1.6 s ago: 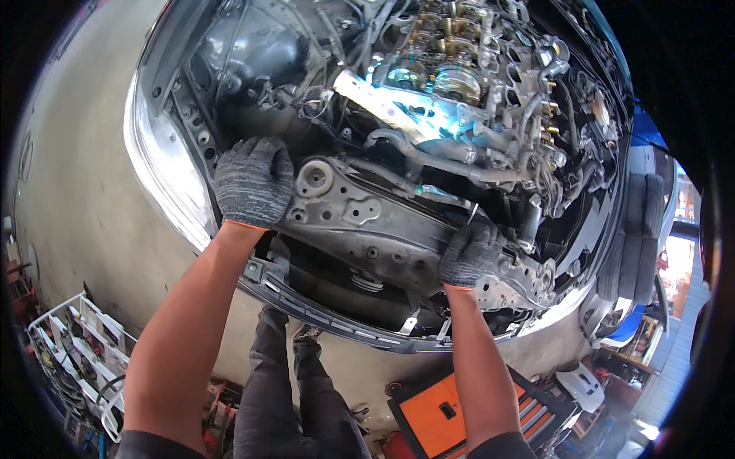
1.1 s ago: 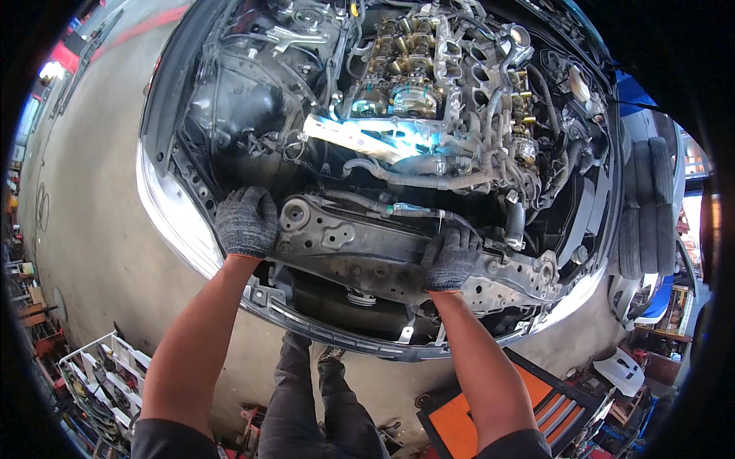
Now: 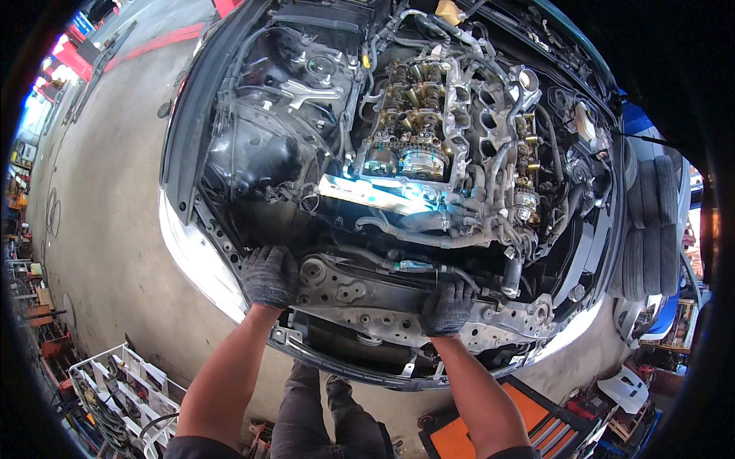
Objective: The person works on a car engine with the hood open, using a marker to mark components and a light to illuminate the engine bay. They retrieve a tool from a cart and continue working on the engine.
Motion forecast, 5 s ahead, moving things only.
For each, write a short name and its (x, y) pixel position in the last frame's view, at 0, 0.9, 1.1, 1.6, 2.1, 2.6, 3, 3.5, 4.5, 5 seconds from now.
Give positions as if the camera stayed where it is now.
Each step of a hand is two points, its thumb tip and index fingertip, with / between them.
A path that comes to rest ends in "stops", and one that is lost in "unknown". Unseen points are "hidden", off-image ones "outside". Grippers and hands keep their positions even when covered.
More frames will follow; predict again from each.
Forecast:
left hand: (289, 259)/(285, 254) (290, 262)/(287, 256) (290, 263)/(287, 256) (291, 265)/(289, 257) (292, 264)/(287, 257) (290, 257)/(286, 253) (289, 256)/(284, 251) (293, 267)/(290, 261) (305, 281)/(299, 257) (305, 286)/(301, 263)
right hand: (431, 295)/(448, 274) (433, 294)/(442, 278) (431, 297)/(442, 280) (431, 299)/(443, 281) (433, 294)/(444, 278) (435, 293)/(446, 275) (434, 291)/(449, 272) (429, 297)/(443, 280) (431, 305)/(441, 287) (435, 301)/(449, 283)

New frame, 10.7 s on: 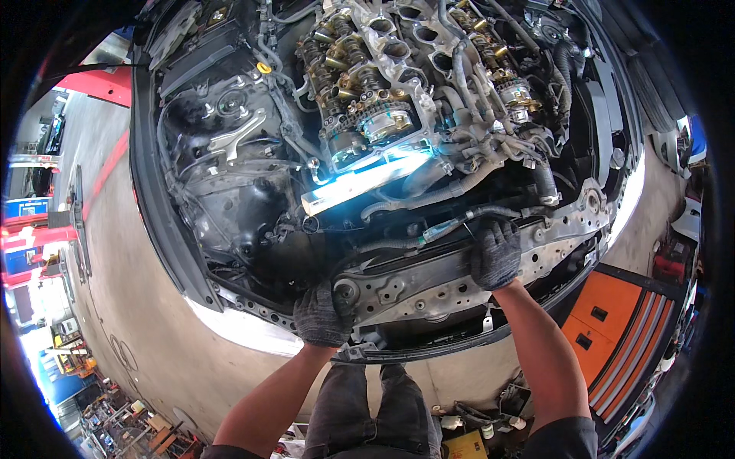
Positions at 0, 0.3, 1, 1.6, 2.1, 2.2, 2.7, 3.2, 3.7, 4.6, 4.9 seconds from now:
left hand: (350, 302)/(329, 279) (346, 298)/(330, 282) (345, 297)/(330, 284) (344, 294)/(331, 285) stops

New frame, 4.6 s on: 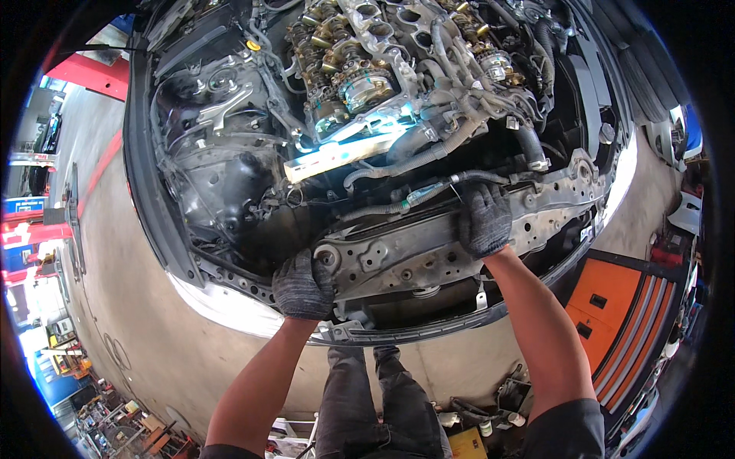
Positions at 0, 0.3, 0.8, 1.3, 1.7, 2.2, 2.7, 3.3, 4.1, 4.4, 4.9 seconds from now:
right hand: (467, 211)/(467, 183) (462, 209)/(467, 189) (461, 210)/(466, 190) (462, 210)/(467, 192) (464, 212)/(467, 186) (461, 211)/(466, 189) (460, 210)/(465, 191) (460, 211)/(465, 190) (457, 207)/(464, 185) (454, 201)/(462, 182) (456, 201)/(463, 184)

